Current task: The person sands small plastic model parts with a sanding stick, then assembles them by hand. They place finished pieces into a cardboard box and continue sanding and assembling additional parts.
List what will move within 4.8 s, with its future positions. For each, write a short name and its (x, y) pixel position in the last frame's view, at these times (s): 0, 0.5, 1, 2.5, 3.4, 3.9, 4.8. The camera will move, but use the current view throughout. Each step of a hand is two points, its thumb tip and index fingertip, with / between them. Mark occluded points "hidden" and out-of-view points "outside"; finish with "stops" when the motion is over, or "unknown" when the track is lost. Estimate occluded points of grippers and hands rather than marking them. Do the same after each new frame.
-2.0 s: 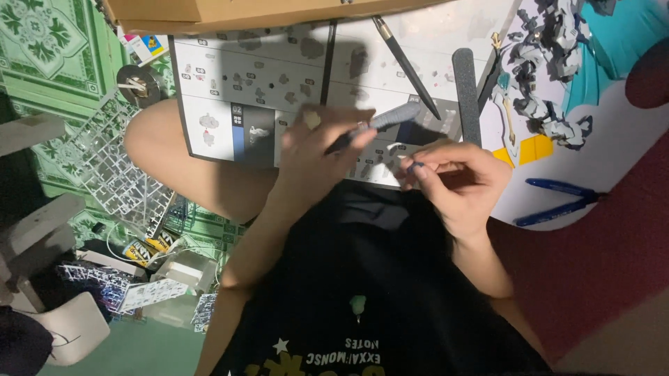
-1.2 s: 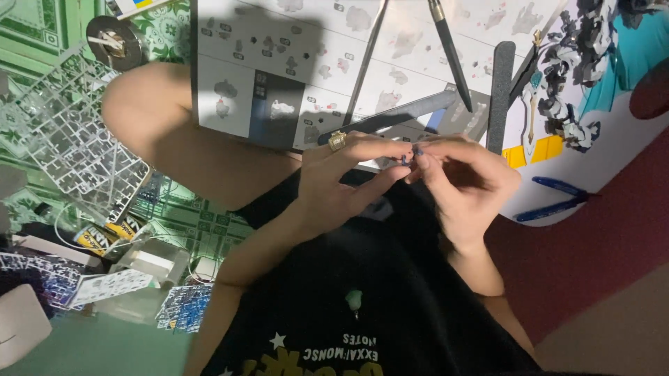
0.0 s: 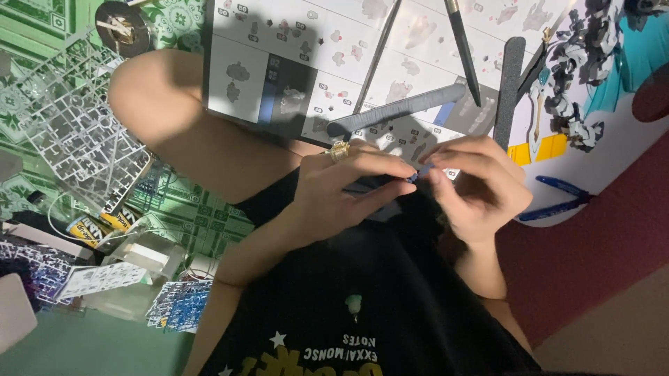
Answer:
light grey sanding stick: (397, 110) (397, 110) (397, 110) (410, 100) (387, 101) stops
small dark blue model part: (412, 179) (410, 188) (408, 173) (481, 128) (396, 110) stops
small dark blue curved model part: (424, 169) (450, 108) (431, 110) (431, 110) hidden hidden hidden
left hand: (408, 186)/(411, 170) (403, 191)/(409, 179) (404, 181)/(415, 163) (397, 113)/(397, 91) (388, 123)/(382, 102) stops
right hand: (428, 164)/(434, 159) (442, 120)/(439, 114) (426, 152)/(430, 140) (493, 124)/(507, 115) (399, 107)/(396, 105) (399, 111)/(395, 106) (402, 114)/(393, 111)

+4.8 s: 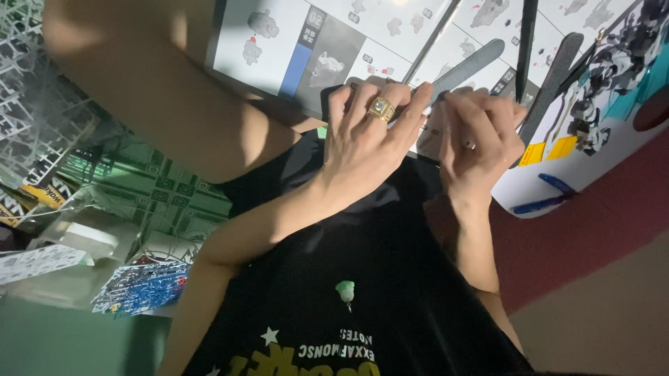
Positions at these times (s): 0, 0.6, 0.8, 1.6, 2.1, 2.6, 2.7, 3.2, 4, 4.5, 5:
light grey sanding stick: (442, 85) (445, 86) (443, 85) (438, 85) (438, 79) (440, 78) (440, 80) (440, 80) (438, 80) (437, 76) (430, 77)
small dark blue model part: (442, 96) (441, 102) (440, 100) (479, 117) (460, 81) (460, 77) (459, 79) (455, 83) (456, 79) (454, 74) (519, 163)
left hand: (424, 112)/(434, 85) (420, 112)/(436, 84) (419, 113)/(435, 83) (415, 109)/(424, 77) (415, 104)/(422, 68) (417, 105)/(421, 70) (419, 107)/(422, 70) (416, 108)/(422, 72) (413, 108)/(420, 72) (412, 104)/(420, 68) (424, 98)/(428, 66)
right hand: (449, 102)/(438, 98) (446, 102)/(441, 98) (441, 105)/(441, 98) (488, 124)/(490, 110) (455, 97)/(463, 81) (456, 91)/(464, 75) (455, 91)/(463, 76) (448, 93)/(460, 78) (449, 91)/(460, 78) (446, 93)/(456, 79) (520, 165)/(517, 156)

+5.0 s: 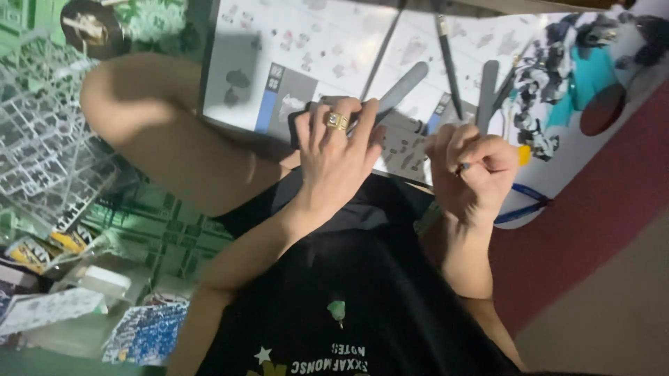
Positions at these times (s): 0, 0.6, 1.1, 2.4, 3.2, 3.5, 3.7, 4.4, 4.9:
light grey sanding stick: (383, 106) (431, 147) (469, 203) (487, 201) (461, 162) (436, 163) (421, 158) (435, 142) (478, 188)
small dark blue model part: (463, 167) (461, 188) hidden (500, 167) (472, 138) (466, 134) (462, 132) (449, 124) (481, 158)
left hand: (382, 123)/(379, 97) (425, 162)/(436, 136) (456, 220)/(464, 199) (468, 226)/(498, 198) (440, 197)/(466, 172) (424, 185)/(444, 162) (402, 167)/(426, 140) (415, 157)/(440, 120) (462, 216)/(487, 151)
right hand: (464, 169)/(461, 162) (462, 188)/(464, 182) (477, 194)/(479, 188) (501, 164)/(510, 171) (480, 132)/(487, 138) (448, 159)/(452, 157) (434, 151)/(436, 150) (451, 128)/(461, 122) (491, 152)/(490, 146)

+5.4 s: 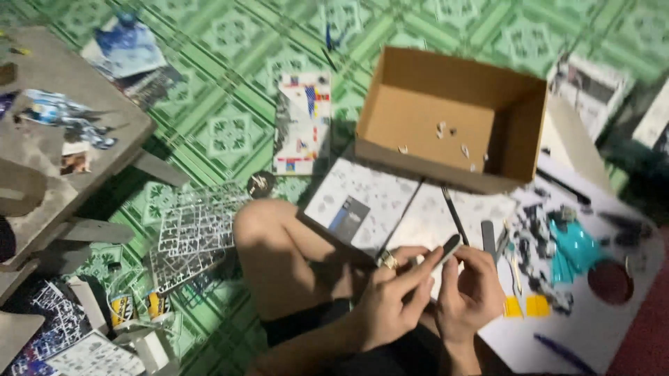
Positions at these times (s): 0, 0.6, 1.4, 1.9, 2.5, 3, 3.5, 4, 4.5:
light grey sanding stick: (426, 267) (415, 256) (406, 242) (403, 249) (409, 253) (413, 243) (406, 247) stops
left hand: (428, 283)/(442, 252) (409, 277)/(422, 251) (404, 259)/(415, 227) (399, 267)/(413, 239) (400, 272)/(412, 241) (403, 267)/(418, 242) (399, 270)/(411, 241) stops
right hand: (450, 259)/(455, 251) (432, 253)/(436, 247) (421, 242)/(425, 238) (416, 246)/(420, 243) (424, 240)/(425, 246) (423, 243)/(429, 236) (419, 241)/(425, 240) (423, 243)/(426, 246) (421, 242)/(426, 246)

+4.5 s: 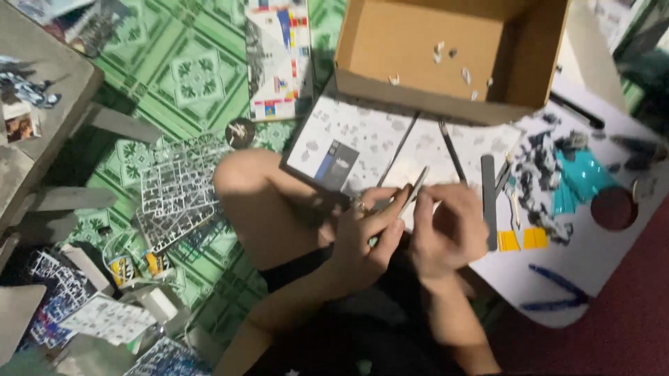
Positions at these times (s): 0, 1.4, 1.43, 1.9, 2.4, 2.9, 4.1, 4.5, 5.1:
light grey sanding stick: (409, 202) (388, 203) (387, 204) (376, 209) (362, 202) (362, 201) (361, 200) (364, 198) (374, 200)
left hand: (399, 223)/(411, 189) (410, 223)/(408, 208) (409, 221)/(407, 209) (379, 208)/(386, 195) (377, 207)/(374, 201) (377, 215)/(376, 212) (377, 211)/(380, 206) (381, 209)/(386, 209) (384, 195)/(382, 231)
right hand: (423, 192)/(428, 197) (414, 214)/(409, 206) (413, 213)/(407, 205) (390, 202)/(384, 199) (381, 210)/(377, 198) (384, 215)/(382, 206) (386, 217)/(381, 207) (390, 217)/(390, 206) (400, 225)/(409, 212)

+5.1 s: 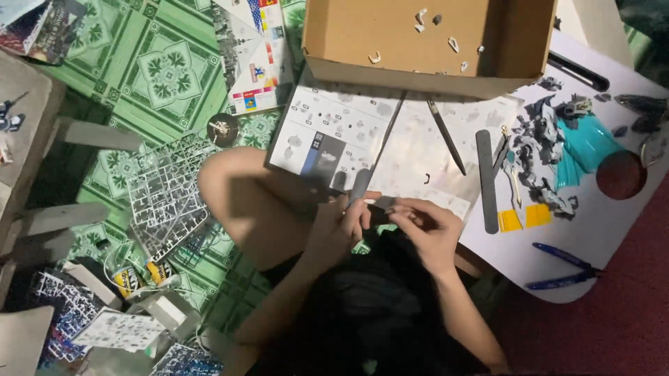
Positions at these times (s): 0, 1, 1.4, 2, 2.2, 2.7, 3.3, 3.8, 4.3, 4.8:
light grey sanding stick: (354, 198) (417, 221) (413, 222) (408, 230) (406, 233) (381, 244) (376, 219) (389, 208) stops
small dark blue model part: (389, 211) (439, 223) (436, 223) (433, 224) (429, 224) (413, 202) (390, 225) (403, 215) (404, 205) hidden
left hand: (363, 192)/(367, 229) (414, 230)/(425, 190) (412, 230)/(421, 188) (408, 233)/(416, 191) (404, 233)/(419, 193) (395, 224)/(409, 184) (379, 214)/(389, 184) (380, 219)/(397, 177) (384, 215)/(399, 175) (379, 219)/(393, 187)
right hand: (388, 215)/(396, 202) (435, 224)/(441, 222) (430, 225)/(441, 224) (432, 224)/(439, 228) (428, 223)/(432, 226) (415, 215)/(421, 205) (396, 221)/(396, 229) (407, 210)/(411, 209) (403, 198)/(410, 198) (399, 200)/(404, 200)

